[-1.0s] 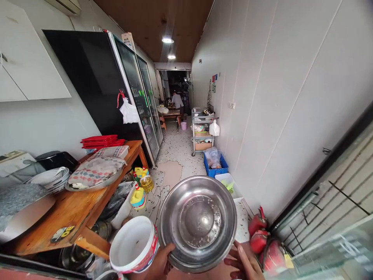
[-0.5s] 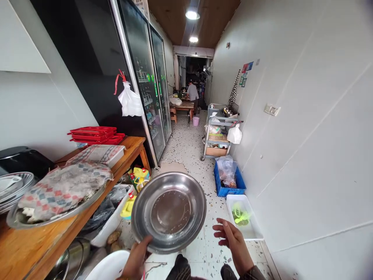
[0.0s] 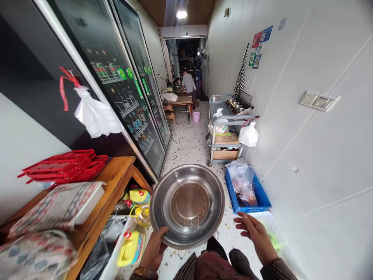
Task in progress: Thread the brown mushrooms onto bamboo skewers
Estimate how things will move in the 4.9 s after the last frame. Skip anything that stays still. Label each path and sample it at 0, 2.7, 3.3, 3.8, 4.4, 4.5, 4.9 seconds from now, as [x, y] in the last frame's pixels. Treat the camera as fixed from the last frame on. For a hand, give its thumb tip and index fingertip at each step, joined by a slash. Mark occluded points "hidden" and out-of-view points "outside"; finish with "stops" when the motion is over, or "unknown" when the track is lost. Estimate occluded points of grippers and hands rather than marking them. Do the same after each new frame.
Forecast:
stainless steel basin: [187, 205] [185, 99] [184, 96] stops
left hand: [170, 229]/[169, 229] [183, 97]/[183, 98] [185, 95]/[185, 95] [186, 94]/[185, 95] [193, 92]/[193, 93] stops
right hand: [244, 216]/[237, 216] [195, 91]/[196, 94] [194, 85]/[194, 88] [197, 85]/[196, 87] [200, 83]/[200, 85] [199, 83]/[199, 85] [196, 83]/[196, 85]

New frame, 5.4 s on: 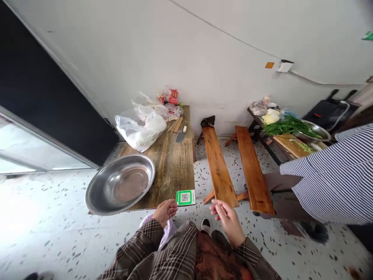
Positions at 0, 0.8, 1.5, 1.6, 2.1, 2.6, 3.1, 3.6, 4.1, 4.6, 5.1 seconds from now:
red-handled scissors: hidden hidden hidden hidden hidden hidden [169, 111] [169, 110] [175, 113] [183, 105] [186, 110]
left hand: [176, 200]/[176, 201] [165, 191]/[166, 190] [163, 185]/[161, 190] [167, 178]/[165, 184] [173, 162]/[173, 170] [169, 158]/[169, 166] [171, 132]/[172, 140] [170, 124]/[171, 132] [171, 122]/[172, 131] [173, 124]/[173, 130] [174, 127]/[174, 132]
right hand: [217, 203]/[212, 203] [189, 175]/[186, 175] [173, 168]/[168, 168] [176, 165]/[171, 165] [181, 159]/[178, 160] [180, 130]/[180, 130] [169, 112]/[169, 112] [171, 112]/[170, 112] [173, 113]/[174, 114] [182, 105]/[183, 107] [186, 110]/[186, 111]

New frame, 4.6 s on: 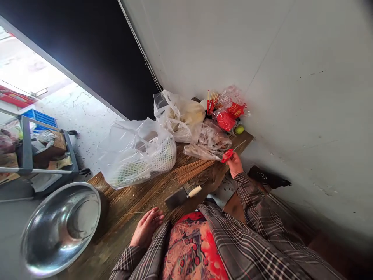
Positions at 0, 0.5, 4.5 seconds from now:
left hand: [156, 211]/[158, 208] [153, 219]/[155, 216] unknown
right hand: [224, 155]/[226, 154] [234, 153]/[235, 153] outside

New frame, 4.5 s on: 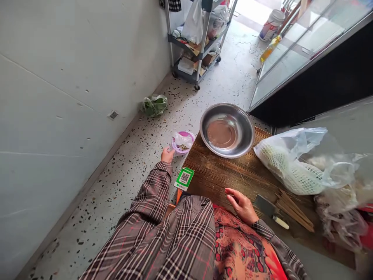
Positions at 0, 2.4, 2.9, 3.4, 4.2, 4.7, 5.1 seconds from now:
clear plastic bag of brown mushrooms: [341, 224] outside [328, 201] [261, 186] [251, 177] [236, 170] [240, 171]
small cleaver with pale handle: [270, 212] [270, 212] [270, 212] [270, 212] [271, 206] [271, 203] [274, 203]
right hand: [228, 196]/[224, 191] outside outside [332, 199]/[322, 190] [273, 175]/[266, 168] [285, 216]/[283, 206] [288, 219]/[288, 211]

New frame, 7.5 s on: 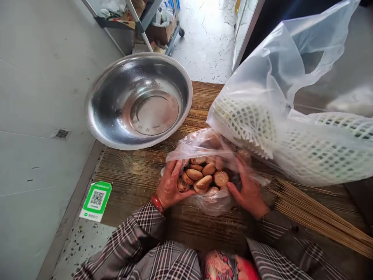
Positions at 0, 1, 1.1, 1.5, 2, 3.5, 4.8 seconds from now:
clear plastic bag of brown mushrooms: [207, 171] [209, 191] [212, 190] [220, 185] [216, 188] [190, 167] [204, 182]
brown mushroom: hidden [211, 162] [211, 162] [211, 162] [214, 161] [224, 147] [217, 156]
left hand: [194, 191]/[182, 160] [196, 220]/[203, 210] [199, 220]/[206, 211] [210, 216]/[213, 203] [233, 207]/[232, 192] [245, 179]/[245, 172] [209, 199]/[214, 189]
right hand: [227, 182]/[237, 160] [226, 225]/[224, 215] [230, 221]/[232, 214] [241, 206]/[243, 201] [247, 225]/[242, 217] [276, 184]/[276, 176] [265, 201]/[259, 196]

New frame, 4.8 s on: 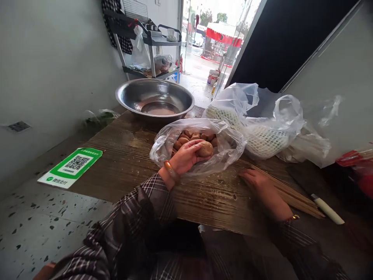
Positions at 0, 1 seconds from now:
right hand: [242, 176]/[238, 177] [213, 162]/[207, 154]

